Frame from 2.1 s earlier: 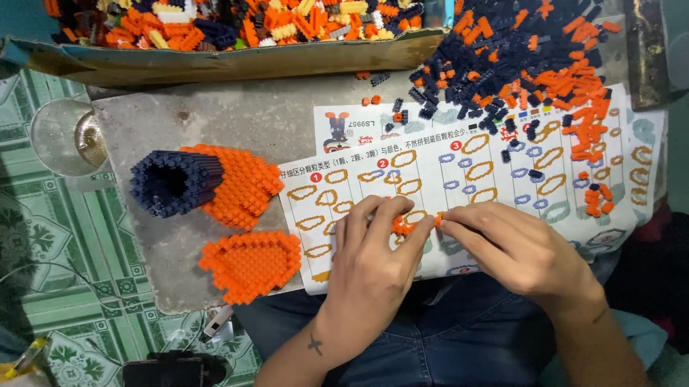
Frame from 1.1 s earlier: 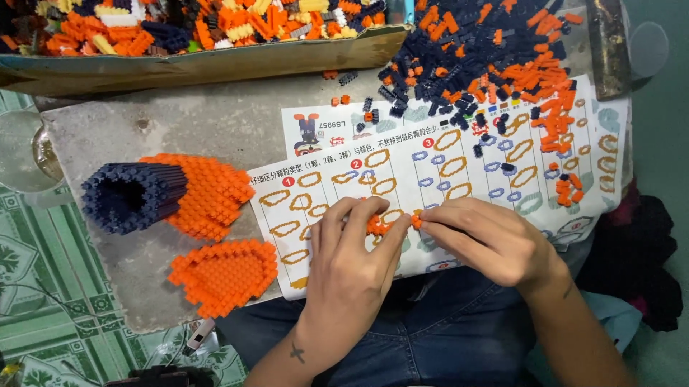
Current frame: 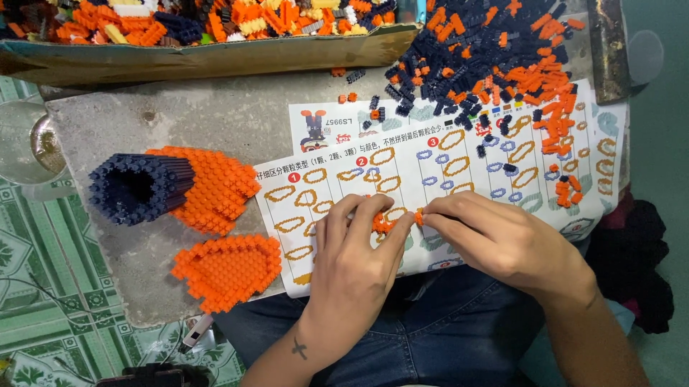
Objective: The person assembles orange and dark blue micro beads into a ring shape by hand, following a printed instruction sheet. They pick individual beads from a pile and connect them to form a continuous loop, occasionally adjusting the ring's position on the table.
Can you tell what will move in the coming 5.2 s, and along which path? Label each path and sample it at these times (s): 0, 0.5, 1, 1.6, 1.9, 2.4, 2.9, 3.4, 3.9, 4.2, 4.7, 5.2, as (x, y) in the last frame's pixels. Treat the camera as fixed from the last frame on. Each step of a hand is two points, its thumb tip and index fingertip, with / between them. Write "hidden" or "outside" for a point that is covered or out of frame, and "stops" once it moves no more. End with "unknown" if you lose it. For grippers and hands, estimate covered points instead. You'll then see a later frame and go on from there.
small orange bead: hidden hidden hidden hidden hidden hidden hidden hidden (451, 212) (436, 218) (423, 222) (422, 222)
right hand: (443, 238)/(431, 216) (441, 235)/(433, 219) (438, 237)/(432, 221) (441, 241)/(425, 218) (442, 241)/(426, 221) (441, 247)/(425, 222) (596, 171)/(594, 156) (531, 214)/(524, 187) (472, 238)/(462, 217) (447, 235)/(448, 222) (435, 238)/(434, 224) (437, 244)/(434, 226)

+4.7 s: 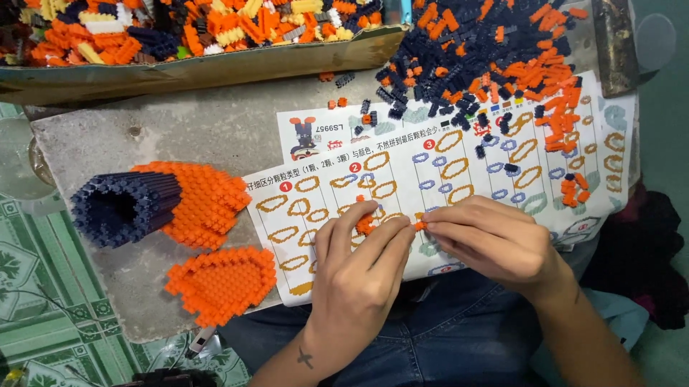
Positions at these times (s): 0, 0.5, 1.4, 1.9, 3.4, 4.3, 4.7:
right hand: (434, 241)/(432, 227) (436, 247)/(432, 228) (564, 153)/(570, 135) (571, 162)/(571, 146) (562, 195)/(573, 171) (465, 230)/(462, 209) (461, 224)/(459, 211)

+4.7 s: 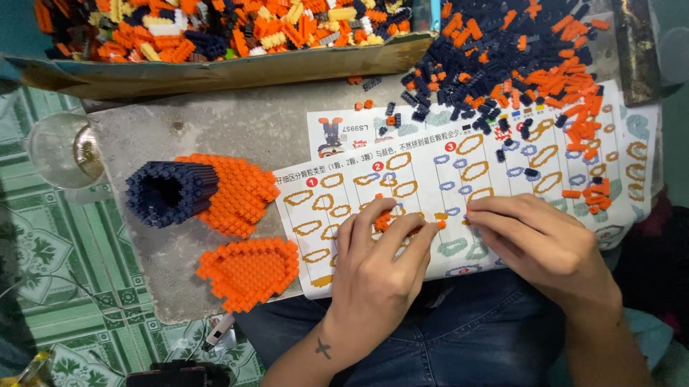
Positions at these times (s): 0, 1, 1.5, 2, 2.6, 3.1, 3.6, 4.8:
small orange bead: (467, 214) (443, 221) (441, 223) (443, 222) hidden hidden hidden hidden
small orange bead: hidden hidden hidden hidden hidden (582, 158) (492, 215) (445, 221)
right hand: (479, 228)/(477, 215) (454, 237)/(455, 224) (455, 245)/(456, 227) (462, 248)/(452, 227) (616, 168)/(617, 144) (596, 168)/(605, 152) (493, 229)/(497, 216) (455, 234)/(453, 221)

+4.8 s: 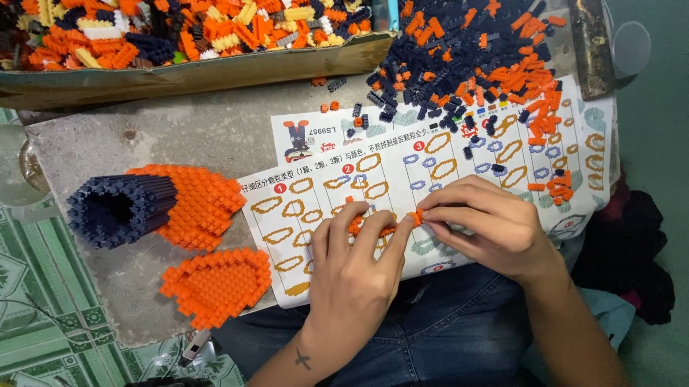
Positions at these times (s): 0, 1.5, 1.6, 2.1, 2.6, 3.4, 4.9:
curved chain of orange beads: (382, 231) (380, 230) (380, 230) (379, 240) stops
left hand: (399, 243)/(406, 217) (377, 260)/(382, 240) (356, 266)/(355, 246) (364, 270)/(358, 245) (355, 265)/(350, 251) (356, 271)/(355, 264) (341, 269)/(334, 247)
right hand: (430, 228)/(427, 216) (426, 239)/(425, 218) (424, 235)/(425, 216) (413, 221)/(396, 204) (406, 226)/(390, 207) (410, 222)/(394, 205) (402, 225)/(391, 202)

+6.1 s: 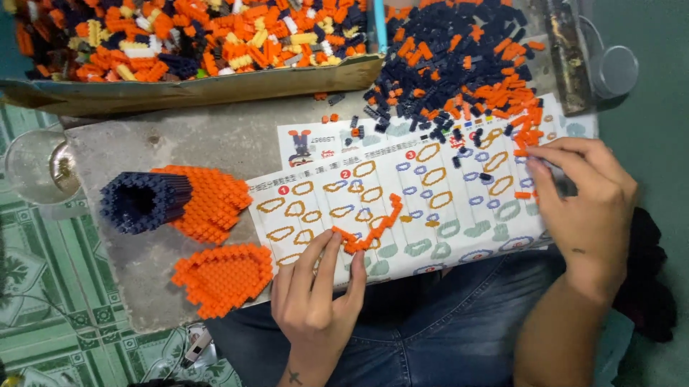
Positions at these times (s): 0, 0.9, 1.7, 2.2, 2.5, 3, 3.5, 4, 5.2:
curved chain of orange beads: (371, 235) (373, 248) (367, 251) stops
small orange bead: (521, 154) (440, 176) (343, 220) stops
right hand: (536, 166)/(537, 149) (455, 208)/(440, 182) (363, 242)/(349, 225) (358, 243)/(344, 224) (359, 242)/(345, 226) (359, 238)/(348, 226) (358, 237)/(347, 225) (359, 241)/(348, 226) (365, 247)/(350, 228)

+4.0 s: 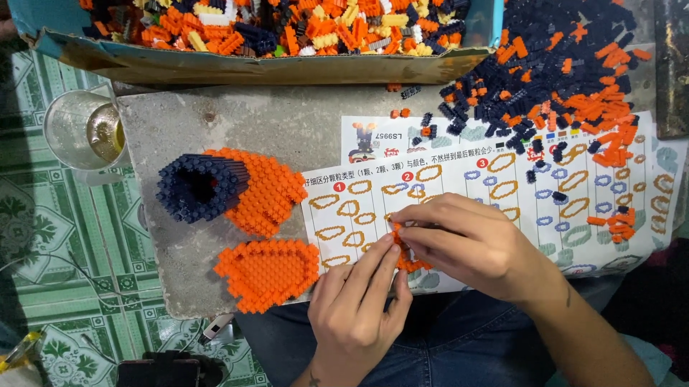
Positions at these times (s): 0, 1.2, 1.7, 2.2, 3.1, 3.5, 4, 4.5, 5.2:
curved chain of orange beads: (419, 264) (421, 268) (420, 267) (425, 260) (421, 260) (424, 260) (437, 262) (433, 262) (431, 263)
small orange bead: hidden hidden hidden hidden hidden hidden hidden (609, 229) (438, 221)
left hand: (396, 276)/(394, 248) (396, 277)/(395, 250) (398, 279)/(397, 250) (406, 276)/(399, 255) (407, 273)/(397, 255) (407, 272)/(399, 253) (410, 274)/(398, 242) (419, 274)/(408, 239) (415, 268)/(405, 240)
right hand: (411, 252)/(403, 236) (419, 260)/(406, 239) (416, 262)/(405, 240) (427, 271)/(416, 250) (433, 270)/(424, 255) (444, 268)/(429, 254) (445, 272)/(436, 260) (611, 235)/(624, 217) (451, 239)/(444, 220)

